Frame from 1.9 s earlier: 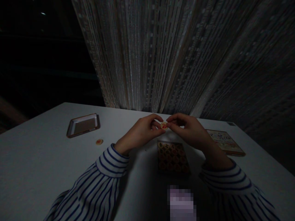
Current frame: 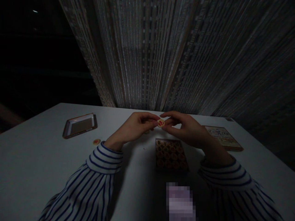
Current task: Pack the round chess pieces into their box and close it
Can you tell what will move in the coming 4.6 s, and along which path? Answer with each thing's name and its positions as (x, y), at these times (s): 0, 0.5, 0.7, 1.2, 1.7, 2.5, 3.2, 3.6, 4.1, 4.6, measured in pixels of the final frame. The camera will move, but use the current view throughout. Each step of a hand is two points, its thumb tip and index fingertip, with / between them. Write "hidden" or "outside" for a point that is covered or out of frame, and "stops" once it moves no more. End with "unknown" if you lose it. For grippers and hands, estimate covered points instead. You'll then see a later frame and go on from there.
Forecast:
round wooden chess piece with red character: (161, 123) (161, 123) (161, 123) (161, 125) (162, 127) (164, 131) (166, 139) (166, 143) hidden hidden
left hand: (160, 124)/(161, 121) (160, 124)/(159, 122) (160, 124)/(160, 124) (160, 124)/(158, 122) (161, 125)/(158, 124) (160, 128)/(158, 126) (157, 129)/(156, 128) (157, 130)/(156, 128) (157, 131)/(155, 130) (158, 132)/(155, 132)
right hand: (163, 127)/(159, 119) (161, 126)/(158, 120) (161, 128)/(160, 123) (162, 130)/(158, 123) (163, 130)/(160, 125) (163, 133)/(161, 129) (169, 143)/(166, 140) (170, 145)/(167, 145) stops

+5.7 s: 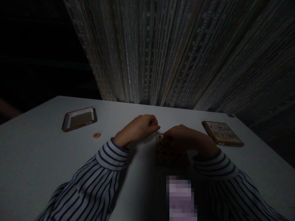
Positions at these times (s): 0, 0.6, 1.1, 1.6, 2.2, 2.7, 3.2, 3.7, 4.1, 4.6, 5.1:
left hand: (160, 127)/(156, 127) (160, 126)/(156, 127) (152, 118)/(153, 121) (155, 113)/(153, 117) (147, 127)/(145, 129) (114, 135)/(117, 135) (96, 133)/(102, 136) (99, 134)/(102, 136) (83, 100)/(93, 109) (120, 138)/(119, 131) (122, 145)/(121, 143)
right hand: (171, 140)/(168, 141) (172, 140)/(168, 140) (174, 130)/(172, 134) (174, 130)/(171, 130) (182, 147)/(177, 143) (187, 147)/(182, 142) (183, 149)/(179, 142) (182, 150)/(179, 143) (173, 135)/(169, 130) (142, 123)/(140, 121) (142, 132)/(140, 129)

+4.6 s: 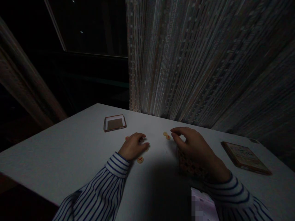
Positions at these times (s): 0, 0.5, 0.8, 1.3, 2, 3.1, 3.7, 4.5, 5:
round wooden chess piece with red character: (146, 148) (146, 148) (147, 145) (150, 141) (168, 143) (183, 133) (185, 134) (188, 138) (188, 137)
left hand: (149, 143)/(146, 138) (148, 151)/(146, 148) (148, 148)/(148, 146) (154, 143)/(152, 140) (171, 147)/(168, 140) (186, 134)/(184, 133) (188, 137)/(185, 137) (190, 136)/(190, 140) (191, 137)/(194, 138)
right hand: (173, 134)/(169, 132) (170, 142)/(166, 139) (172, 142)/(168, 138) (179, 142)/(174, 139) (195, 140)/(190, 137) (201, 138)/(196, 134) (194, 134)/(190, 131) (192, 138)/(188, 135) (193, 138)/(189, 141)

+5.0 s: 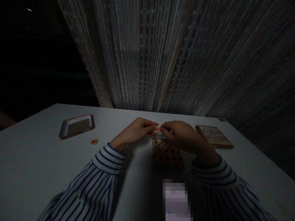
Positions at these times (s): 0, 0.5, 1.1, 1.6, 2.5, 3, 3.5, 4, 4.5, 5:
round wooden chess piece with red character: (156, 130) (157, 129) (158, 129) (158, 131) (159, 132) (158, 133) (158, 134) (158, 134) (158, 137) (157, 142)
left hand: (159, 128)/(164, 130) (161, 132)/(166, 130) (159, 131)/(163, 129) (157, 130)/(157, 126) (156, 132)/(157, 127) (157, 132)/(157, 127) (155, 133)/(157, 128) (157, 134)/(157, 129) (151, 133)/(153, 128) (150, 134)/(152, 129)
right hand: (162, 129)/(160, 133) (163, 129)/(161, 133) (163, 130)/(161, 134) (159, 134)/(157, 128) (161, 134)/(157, 129) (159, 136)/(157, 130) (159, 135)/(158, 133) (158, 137)/(157, 133) (159, 139)/(158, 137) (159, 143)/(158, 141)

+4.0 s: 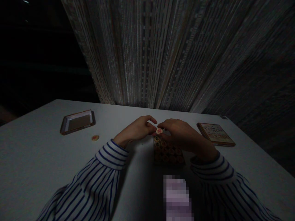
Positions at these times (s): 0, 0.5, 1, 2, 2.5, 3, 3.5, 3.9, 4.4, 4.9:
round wooden chess piece with red character: (159, 131) (159, 134) (158, 138) (157, 140) stops
left hand: (158, 130)/(159, 125) (152, 129)/(154, 125) (151, 130)/(153, 126) (150, 132)/(153, 129) stops
right hand: (159, 133)/(158, 130) (160, 136)/(159, 133) (160, 139)/(159, 138) (160, 141)/(160, 142) (159, 141)/(160, 143) (158, 141)/(160, 143) (159, 141)/(160, 143) stops

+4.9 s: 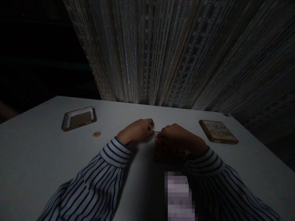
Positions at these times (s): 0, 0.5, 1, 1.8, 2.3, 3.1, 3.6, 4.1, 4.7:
left hand: (153, 131)/(154, 127) (153, 131)/(154, 127) (151, 129)/(152, 126) (152, 122)/(153, 127) (137, 128)/(136, 133) (96, 129)/(98, 128) (91, 129)/(96, 125) (88, 128)/(88, 127) (93, 130)/(93, 124)
right hand: (163, 138)/(161, 139) (163, 139)/(161, 139) (165, 134)/(163, 137) (177, 125)/(172, 122) (184, 136)/(178, 131) (180, 139)/(177, 138) (184, 138)/(179, 134) (173, 135)/(168, 129) (138, 132)/(134, 129)

